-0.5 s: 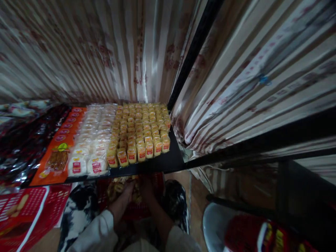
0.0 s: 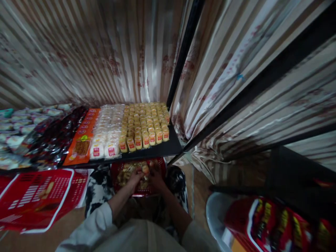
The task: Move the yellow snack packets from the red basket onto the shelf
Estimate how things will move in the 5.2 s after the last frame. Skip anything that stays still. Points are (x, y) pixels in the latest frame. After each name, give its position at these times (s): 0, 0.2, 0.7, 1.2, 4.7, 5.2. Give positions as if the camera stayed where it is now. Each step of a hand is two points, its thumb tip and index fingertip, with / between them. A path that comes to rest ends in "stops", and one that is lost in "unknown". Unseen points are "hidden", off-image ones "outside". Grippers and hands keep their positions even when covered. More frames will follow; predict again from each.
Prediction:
yellow snack packet: (145, 169) (147, 171) (155, 163) (166, 132) (168, 119) (168, 119)
left hand: (145, 173)/(143, 170) (147, 169)/(144, 166) (156, 162)/(151, 161) (163, 129)/(164, 125) unknown
right hand: (145, 173)/(144, 170) (147, 174)/(146, 170) (156, 166)/(153, 160) (171, 140)/(173, 132) (137, 167)/(136, 167) unknown

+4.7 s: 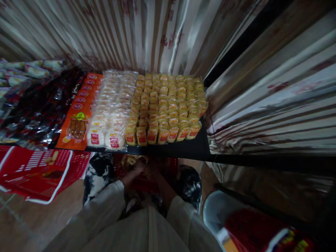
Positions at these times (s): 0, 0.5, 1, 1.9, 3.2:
yellow snack packet: hidden hidden hidden (162, 161) (208, 113)

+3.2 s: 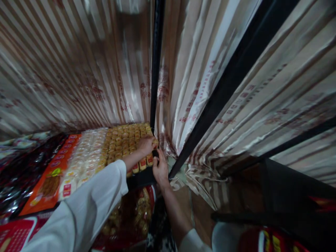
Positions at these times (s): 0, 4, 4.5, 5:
yellow snack packet: hidden hidden (123, 217) (133, 212)
right hand: (156, 158)/(156, 149) (118, 204)/(118, 202) (123, 210)/(127, 201) (131, 223)/(132, 212)

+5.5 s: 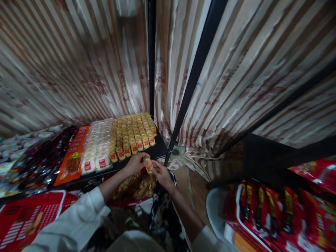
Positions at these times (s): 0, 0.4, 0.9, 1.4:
yellow snack packet: (149, 166) (153, 141) (157, 130) hidden
left hand: (147, 162)/(150, 158) (151, 139)/(152, 134) (157, 130)/(160, 127) (156, 130)/(156, 130)
right hand: (150, 167)/(148, 162) (158, 156)/(158, 148) (160, 143)/(159, 138) (157, 140)/(156, 136)

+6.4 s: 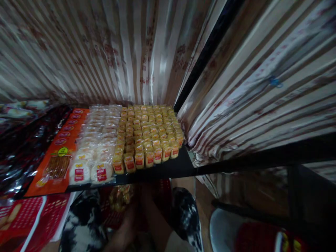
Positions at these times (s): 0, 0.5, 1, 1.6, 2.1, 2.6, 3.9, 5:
yellow snack packet: hidden hidden (145, 212) (175, 195) (183, 186) (176, 169) hidden hidden

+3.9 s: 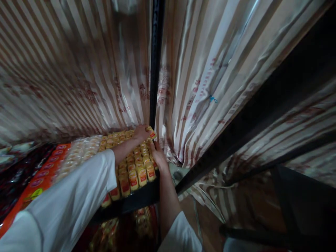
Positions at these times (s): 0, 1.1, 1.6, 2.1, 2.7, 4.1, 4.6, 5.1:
right hand: (152, 142)/(154, 141) (147, 145)/(150, 141) (149, 148)/(148, 143) (149, 146)/(149, 141) (166, 153)/(161, 147) unknown

